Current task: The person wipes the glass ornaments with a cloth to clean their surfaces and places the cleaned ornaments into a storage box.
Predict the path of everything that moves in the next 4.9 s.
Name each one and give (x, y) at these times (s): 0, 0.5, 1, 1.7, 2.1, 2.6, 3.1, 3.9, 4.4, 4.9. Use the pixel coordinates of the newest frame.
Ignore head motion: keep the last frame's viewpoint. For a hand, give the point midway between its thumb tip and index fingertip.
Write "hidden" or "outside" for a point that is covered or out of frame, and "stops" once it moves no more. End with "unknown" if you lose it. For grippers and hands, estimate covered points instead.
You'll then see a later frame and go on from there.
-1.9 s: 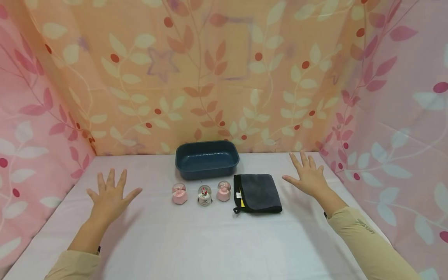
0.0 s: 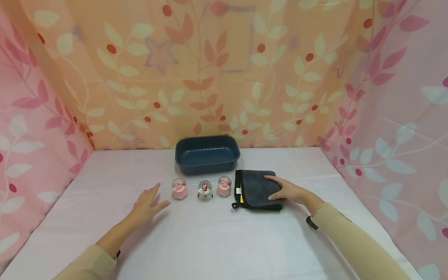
snow globe with pink base: (179, 189) (179, 189) (179, 189) (179, 189) (179, 189) (180, 188) (179, 180) (193, 175) (207, 171) (219, 169)
dark gray cleaning cloth: (258, 189) (257, 188) (259, 188) (266, 182) (267, 180) (270, 177) (273, 169) (266, 159) (247, 161) (238, 157)
left hand: (162, 194) (168, 193) (173, 191) (176, 191) (177, 191) (178, 191) (179, 182) (195, 176) (210, 172) (221, 168)
right hand: (266, 188) (265, 187) (267, 184) (274, 177) (274, 175) (277, 170) (283, 162) (276, 155) (259, 156) (246, 157)

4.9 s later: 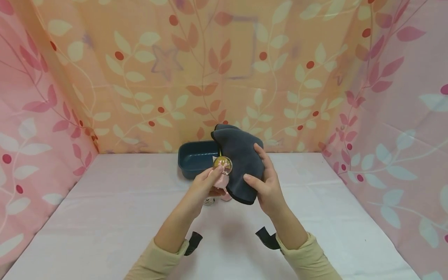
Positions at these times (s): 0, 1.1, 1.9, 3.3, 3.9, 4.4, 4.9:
snow globe with pink base: (222, 172) (227, 181) (226, 172) (225, 177) (228, 179) (221, 176) (217, 178)
dark gray cleaning cloth: (241, 160) (227, 159) (239, 162) (229, 156) (227, 158) (243, 159) (221, 159)
left hand: (224, 172) (226, 180) (222, 167) (225, 170) (227, 174) (219, 172) (213, 169)
right hand: (248, 160) (234, 159) (254, 153) (236, 163) (242, 153) (253, 152) (221, 170)

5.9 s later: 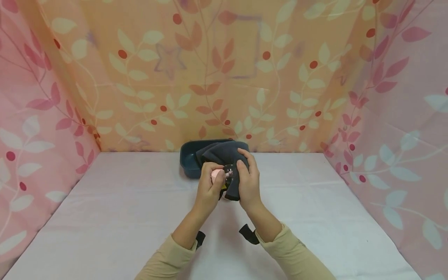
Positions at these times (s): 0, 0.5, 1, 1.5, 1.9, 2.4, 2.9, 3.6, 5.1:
dark gray cleaning cloth: (229, 159) (240, 166) (234, 158) (230, 158) (233, 159) (238, 160) (239, 159) (227, 157) (238, 157)
left hand: (223, 172) (216, 164) (216, 172) (220, 176) (222, 173) (226, 180) (225, 176) (218, 172) (219, 165)
right hand: (237, 155) (249, 157) (230, 173) (229, 169) (242, 160) (245, 163) (244, 164) (225, 167) (240, 162)

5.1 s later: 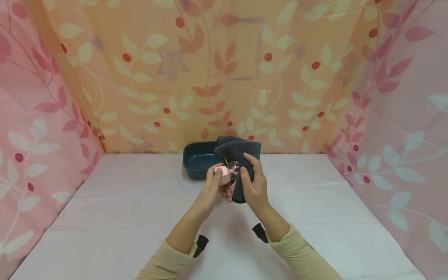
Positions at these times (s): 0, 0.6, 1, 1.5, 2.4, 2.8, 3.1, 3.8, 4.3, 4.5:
snow globe with pink base: (227, 173) (224, 174) (226, 177) (218, 169) (222, 176) (227, 180) (221, 177) (216, 182) (216, 178) (216, 177)
dark gray cleaning cloth: (240, 158) (229, 156) (232, 164) (236, 179) (234, 159) (233, 162) (239, 169) (246, 165) stops
left hand: (221, 166) (224, 172) (224, 173) (212, 166) (218, 172) (224, 176) (217, 175) (207, 169) (217, 178) (216, 173)
right hand: (242, 163) (229, 166) (237, 159) (244, 163) (234, 168) (243, 162) (247, 162) stops

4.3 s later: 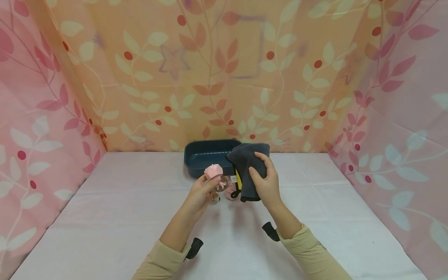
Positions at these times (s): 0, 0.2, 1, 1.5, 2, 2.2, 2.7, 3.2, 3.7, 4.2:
snow globe with pink base: (217, 177) (217, 176) (219, 182) (222, 183) (221, 182) (218, 184) (221, 183) stops
dark gray cleaning cloth: (249, 166) (248, 164) (228, 163) (232, 165) (237, 170) (238, 171) (232, 162) (228, 162) (240, 169) (228, 164)
right hand: (251, 161) (250, 160) (226, 175) (235, 163) (241, 163) (244, 163) (231, 171) (227, 173) (248, 161) (228, 177)

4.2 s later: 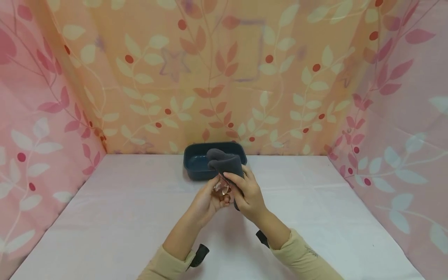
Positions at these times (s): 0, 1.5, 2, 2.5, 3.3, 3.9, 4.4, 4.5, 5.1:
dark gray cleaning cloth: (228, 166) (233, 163) (232, 160) (241, 162) (233, 162) (232, 165) (231, 167) (230, 167) (239, 163)
right hand: (228, 179) (230, 180) (236, 169) (243, 168) (234, 168) (236, 165) (233, 165) (233, 165) (244, 163)

